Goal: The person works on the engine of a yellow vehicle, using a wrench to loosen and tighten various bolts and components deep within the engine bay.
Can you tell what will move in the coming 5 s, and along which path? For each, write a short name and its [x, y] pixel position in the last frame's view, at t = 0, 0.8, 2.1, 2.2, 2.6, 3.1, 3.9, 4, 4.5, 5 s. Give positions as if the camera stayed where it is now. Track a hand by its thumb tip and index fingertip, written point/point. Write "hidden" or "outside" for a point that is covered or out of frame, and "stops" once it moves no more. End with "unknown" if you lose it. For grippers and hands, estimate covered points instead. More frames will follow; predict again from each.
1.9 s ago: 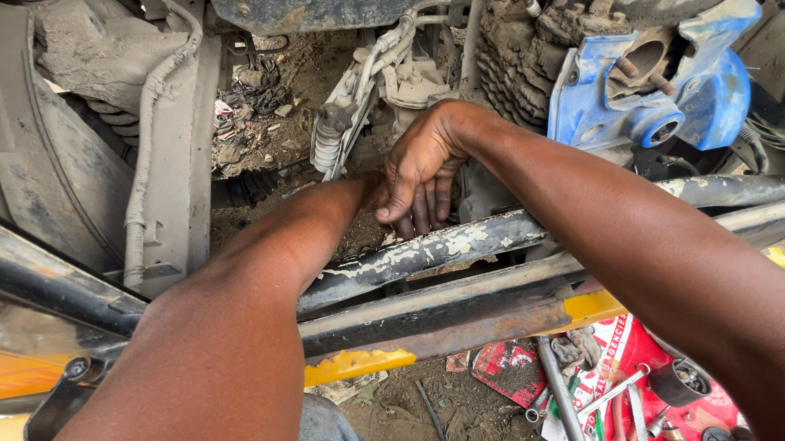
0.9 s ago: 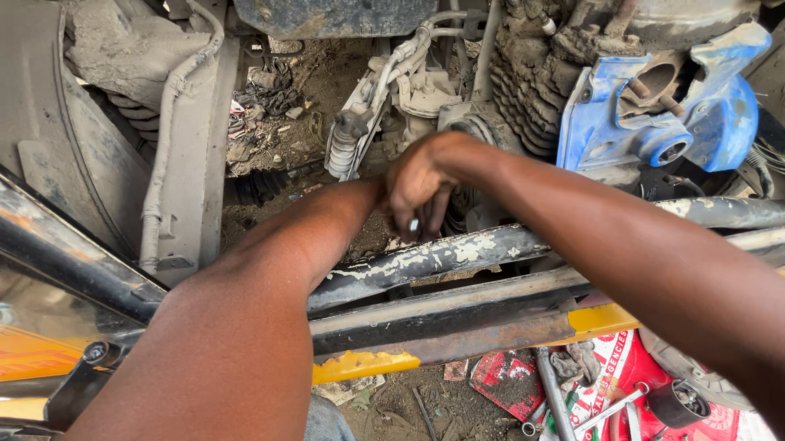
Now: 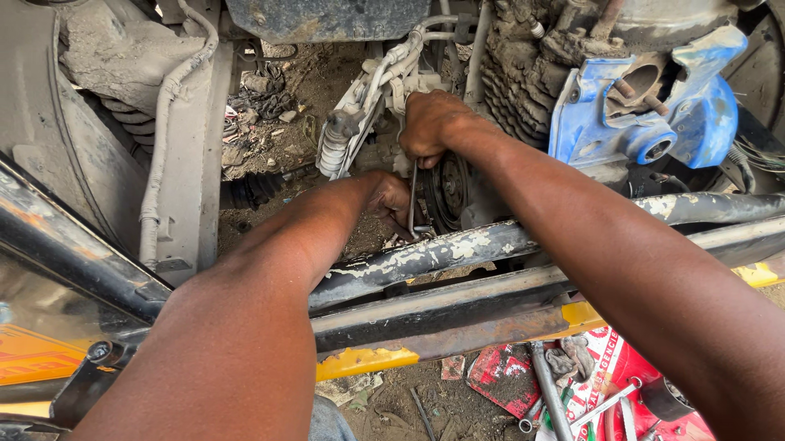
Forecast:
silver ring wrench: [413, 190] [409, 186] [419, 215] [422, 211] [422, 188] [421, 150] outside outside [467, 4] [465, 12]
left hand: [411, 230]/[421, 231] [411, 238]/[429, 234] [420, 229]/[425, 231] [419, 229]/[424, 230] [415, 225]/[418, 226] [411, 184]/[411, 185] [412, 115]/[407, 93] [409, 121]/[406, 105] [415, 127]/[412, 109] [410, 116]/[415, 107]
right hand: [417, 150]/[425, 156] [412, 137]/[415, 119] [405, 211]/[412, 197] [399, 214]/[411, 205] [395, 234]/[416, 230] [434, 116]/[453, 113] outside outside outside outside

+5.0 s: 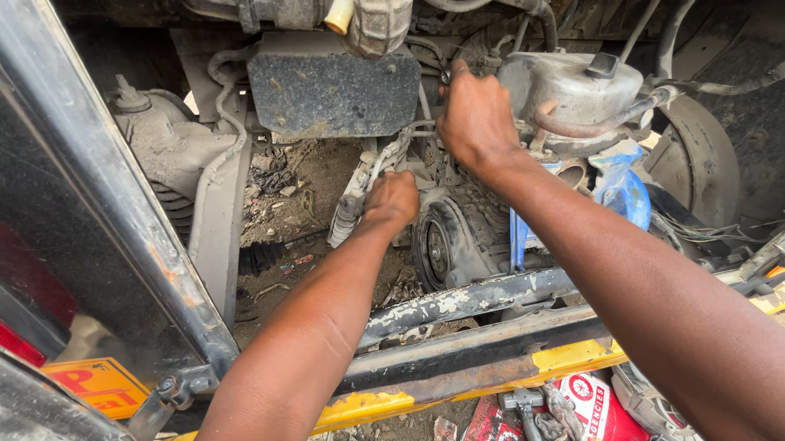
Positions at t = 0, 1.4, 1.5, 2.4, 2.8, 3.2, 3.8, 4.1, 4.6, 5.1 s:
silver ring wrench: [442, 120] [402, 139] [402, 138] [410, 229] [415, 258] [406, 249] [399, 231] [409, 192] [413, 221] [399, 251]
left hand: [399, 196]/[403, 188] [397, 197]/[414, 192] [396, 199]/[411, 193] [400, 189]/[406, 201] [406, 188]/[413, 199] [406, 188]/[415, 206] [394, 201]/[395, 205] [397, 190]/[405, 195] [397, 193]/[405, 203] [402, 219]/[392, 209]
right hand: [449, 98]/[457, 83] [408, 93]/[411, 96] [403, 86]/[414, 88] [414, 285]/[415, 258] [418, 237]/[415, 227] [420, 195]/[423, 184] [419, 193]/[422, 182] [417, 197]/[422, 186] [419, 203]/[422, 189] [421, 197]/[423, 197]

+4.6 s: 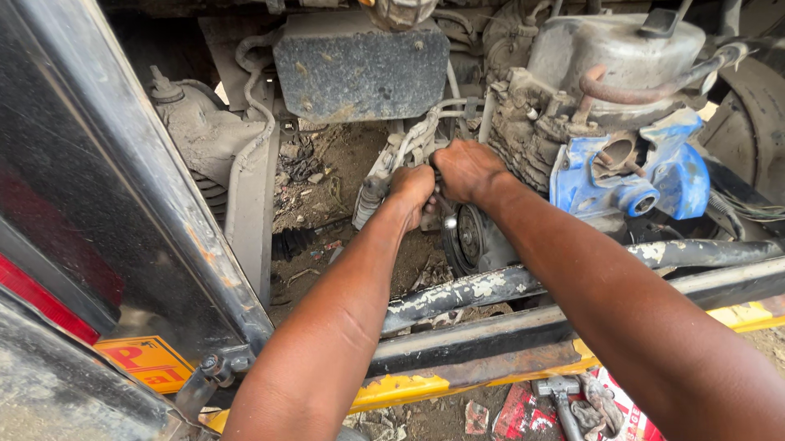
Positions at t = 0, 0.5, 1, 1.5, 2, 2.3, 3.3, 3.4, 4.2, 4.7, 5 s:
silver ring wrench: [443, 205] [429, 235] [422, 238] [423, 225] [443, 200] [443, 227] [418, 227] [424, 217] [440, 234] [430, 246] [425, 241]
left hand: [426, 176]/[435, 186] [432, 203]/[421, 192] [421, 196]/[407, 180] [426, 189]/[428, 191] [435, 171]/[438, 181] [434, 185]/[437, 190] [425, 189]/[420, 187] [426, 182]/[427, 181] [431, 195]/[433, 202] [434, 200]/[431, 207] [436, 197]/[424, 197]
right hand: [450, 186]/[452, 171] [451, 179]/[453, 180] [441, 179]/[442, 173] [447, 178]/[445, 171] [446, 177]/[451, 168] [448, 173]/[451, 173] [447, 174]/[446, 167] [444, 178]/[449, 172] [455, 174]/[450, 169] [443, 169]/[442, 169] [444, 172]/[440, 168]

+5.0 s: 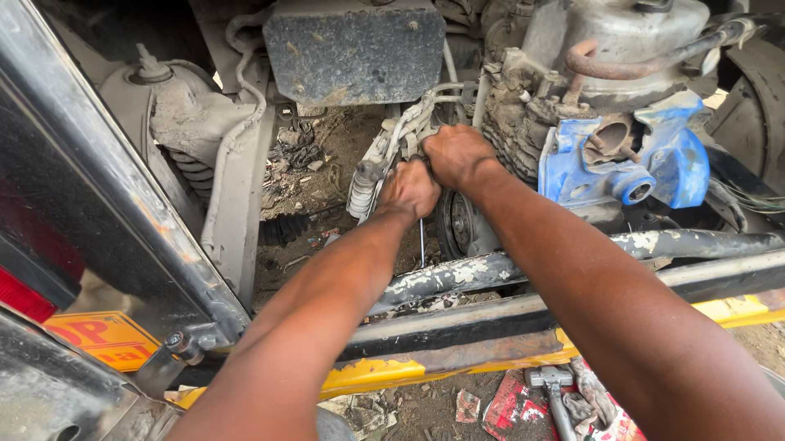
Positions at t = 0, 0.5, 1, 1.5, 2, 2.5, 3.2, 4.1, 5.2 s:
silver ring wrench: [421, 229] [422, 225] [429, 172] [425, 129] [440, 146] [440, 149] [448, 218] [440, 176] [422, 101]
left hand: [433, 185]/[421, 184] [428, 180]/[403, 156] [420, 145]/[421, 148] [418, 124]/[434, 131] [426, 137]/[436, 146] [434, 135]/[438, 150] [427, 148]/[433, 153] [428, 149]/[426, 154] [422, 143]/[429, 147]
right hand: [441, 159]/[437, 155] [447, 160]/[443, 154] [438, 163]/[445, 154] [440, 158]/[443, 155] [444, 150]/[435, 134] [410, 142]/[426, 143] [434, 194]/[444, 197] [439, 193]/[457, 184] [415, 71]/[426, 70]

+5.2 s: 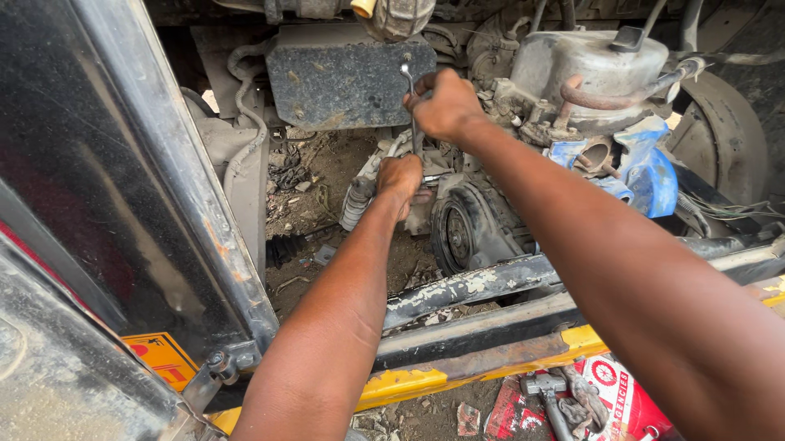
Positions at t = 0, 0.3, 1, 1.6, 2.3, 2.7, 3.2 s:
silver ring wrench: [413, 126] [413, 125] [423, 119] [426, 138] [428, 157] [444, 184] [478, 138]
left hand: [414, 164]/[419, 168] [423, 183]/[425, 183] [424, 179]/[420, 182] [426, 181]/[412, 184] [420, 201]/[418, 206] [427, 203]/[417, 194] [420, 166]/[411, 169]
right hand: [408, 99]/[417, 98] [415, 96]/[412, 93] [425, 86]/[427, 87] [422, 117]/[430, 116] [435, 148]/[437, 149] [461, 194]/[457, 196] [462, 134]/[479, 135]

